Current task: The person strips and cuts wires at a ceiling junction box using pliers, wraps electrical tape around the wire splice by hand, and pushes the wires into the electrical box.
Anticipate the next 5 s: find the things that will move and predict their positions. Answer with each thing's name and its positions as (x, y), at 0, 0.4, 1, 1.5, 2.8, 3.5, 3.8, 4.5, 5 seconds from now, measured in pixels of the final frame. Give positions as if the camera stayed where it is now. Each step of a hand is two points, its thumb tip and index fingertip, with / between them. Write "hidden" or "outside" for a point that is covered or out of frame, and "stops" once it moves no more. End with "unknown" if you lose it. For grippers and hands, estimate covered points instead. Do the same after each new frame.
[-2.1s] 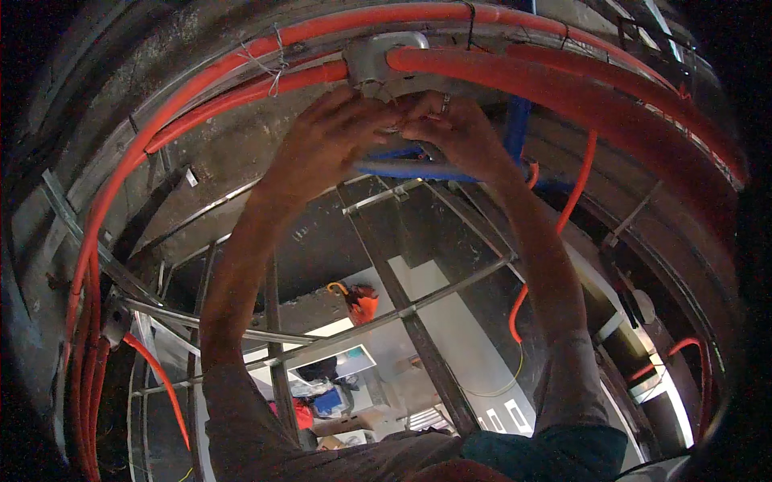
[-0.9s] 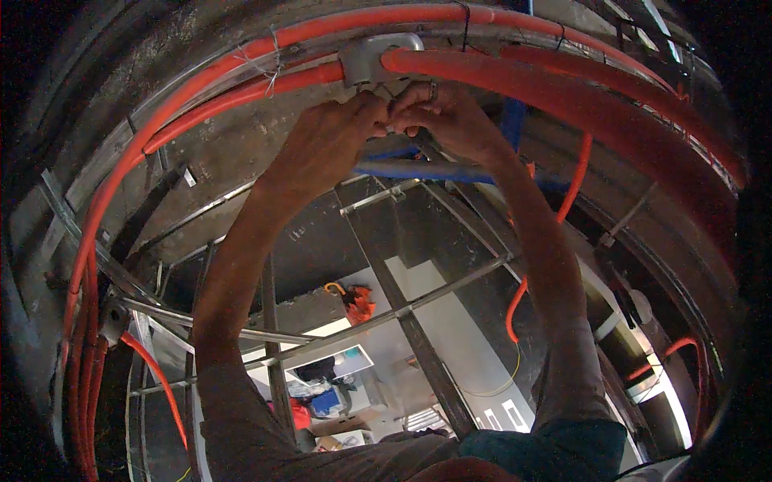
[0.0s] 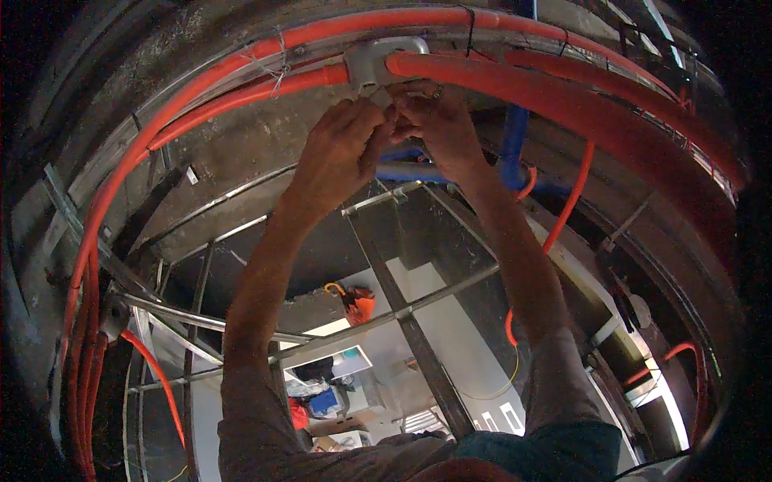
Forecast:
white electrical wires: (381, 93) (377, 94) (381, 91) (395, 108) (390, 108) (376, 106) stops
left hand: (384, 130)/(381, 125) (390, 125)/(383, 119) (401, 121)/(396, 110) (387, 118)/(385, 115) (383, 131)/(380, 116) (373, 127)/(363, 120) (373, 131)/(374, 123) (375, 128)/(374, 120) (365, 128)/(371, 121)
right hand: (405, 99)/(395, 90) (395, 103)/(385, 104) (401, 114)/(389, 104) (375, 135)/(371, 115) (392, 127)/(384, 108) stops

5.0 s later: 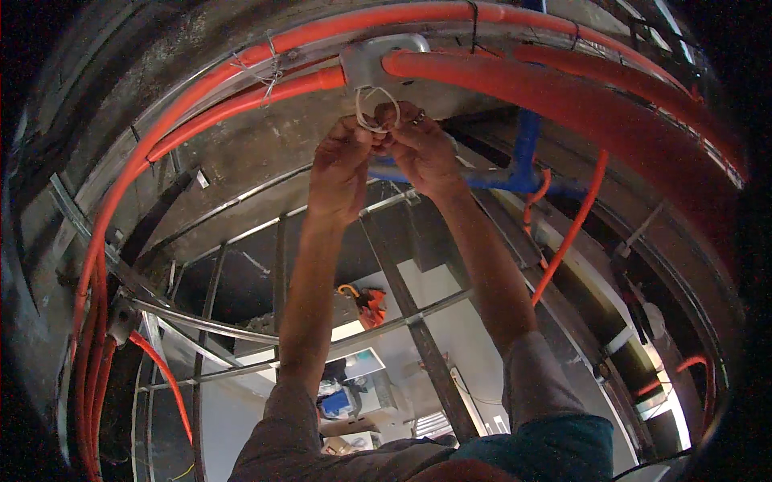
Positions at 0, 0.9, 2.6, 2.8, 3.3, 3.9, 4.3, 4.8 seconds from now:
left hand: (369, 133)/(376, 125) (384, 141)/(368, 128) (369, 134)/(361, 110) (366, 133)/(360, 111) (362, 141)/(371, 120) (369, 144)/(382, 128) (382, 136)/(378, 121) (380, 135)/(383, 120)
right hand: (399, 126)/(390, 114) (404, 132)/(397, 124) (401, 128)/(386, 122) (399, 129)/(383, 124) (400, 133)/(392, 129) (404, 136)/(398, 128) (403, 134)/(394, 125) (408, 124)/(397, 115)

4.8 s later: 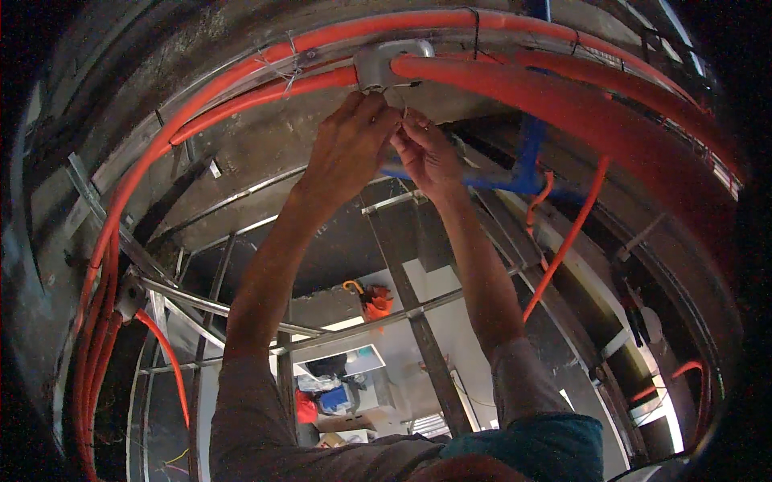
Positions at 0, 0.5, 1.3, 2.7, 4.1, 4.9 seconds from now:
left hand: (388, 131)/(390, 117) (388, 132)/(393, 120) (390, 131)/(387, 121) (374, 143)/(390, 128) (388, 137)/(394, 129) (383, 136)/(389, 128)
right hand: (414, 122)/(404, 113) (413, 117)/(397, 120) (411, 123)/(399, 119) (397, 141)/(396, 131) (408, 143)/(407, 135) (421, 140)/(418, 120)

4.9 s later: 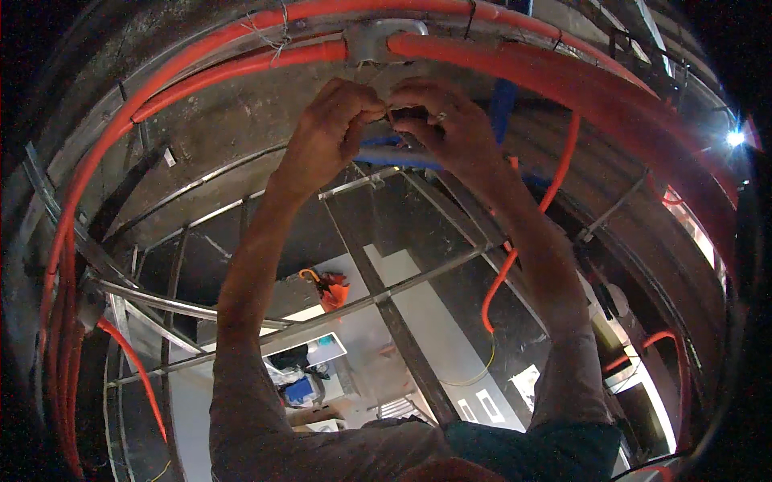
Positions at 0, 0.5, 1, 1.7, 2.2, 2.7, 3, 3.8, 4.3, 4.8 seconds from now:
left hand: (367, 113)/(377, 105) (376, 113)/(382, 105) (374, 112)/(382, 105) (366, 113)/(376, 106) (370, 112)/(380, 105) (366, 121)/(380, 110) (362, 117)/(380, 107) (377, 126)/(395, 100) (375, 121)/(389, 99) (383, 126)/(387, 98)
right hand: (407, 119)/(407, 98) (404, 113)/(397, 98) (408, 115)/(412, 95) (413, 100)/(401, 86) (398, 111)/(398, 94) (389, 117)/(388, 107) (382, 114)/(378, 111) (410, 99)/(381, 87) (406, 100)/(379, 87) (405, 104)/(385, 86)

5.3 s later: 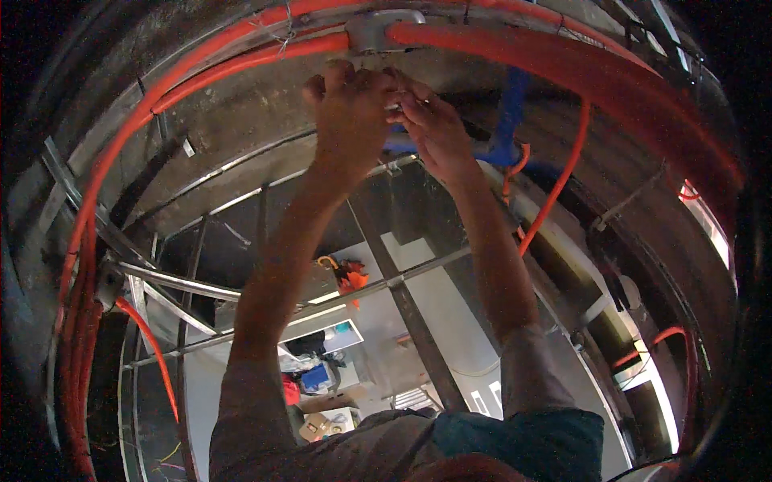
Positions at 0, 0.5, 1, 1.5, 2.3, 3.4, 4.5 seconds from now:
red-and-black-handled pliers: (612, 277) (612, 277) (612, 277) (612, 277) (608, 260) (496, 187) (423, 134)
right hand: (404, 100)/(392, 78) (403, 100)/(387, 85) (391, 107)/(384, 92) (400, 103)/(391, 96) (605, 290)/(619, 265) (496, 215)/(488, 212) (432, 162)/(436, 136)

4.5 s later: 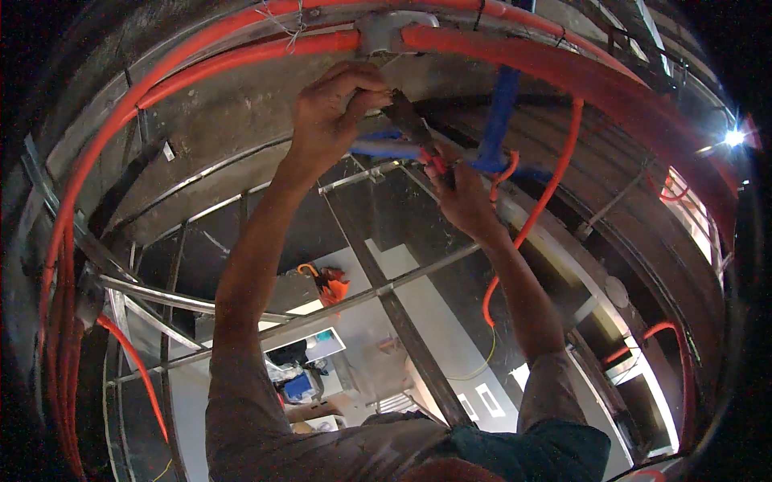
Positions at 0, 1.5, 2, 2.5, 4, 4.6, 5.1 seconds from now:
red-and-black-handled pliers: (422, 140) (426, 144) (407, 118) (405, 108) (403, 118) (408, 122) (427, 137)
left hand: (378, 93)/(383, 86) (381, 95)/(387, 93) (387, 91)/(387, 85) (388, 86)/(381, 82) (382, 94)/(380, 89) (380, 95)/(381, 88) (371, 111)/(385, 96)
right hand: (429, 168)/(433, 143) (426, 171)/(421, 160) (393, 143)/(389, 127) (387, 132)/(391, 113) (393, 147)/(390, 131) (403, 151)/(401, 132) (439, 174)/(434, 160)

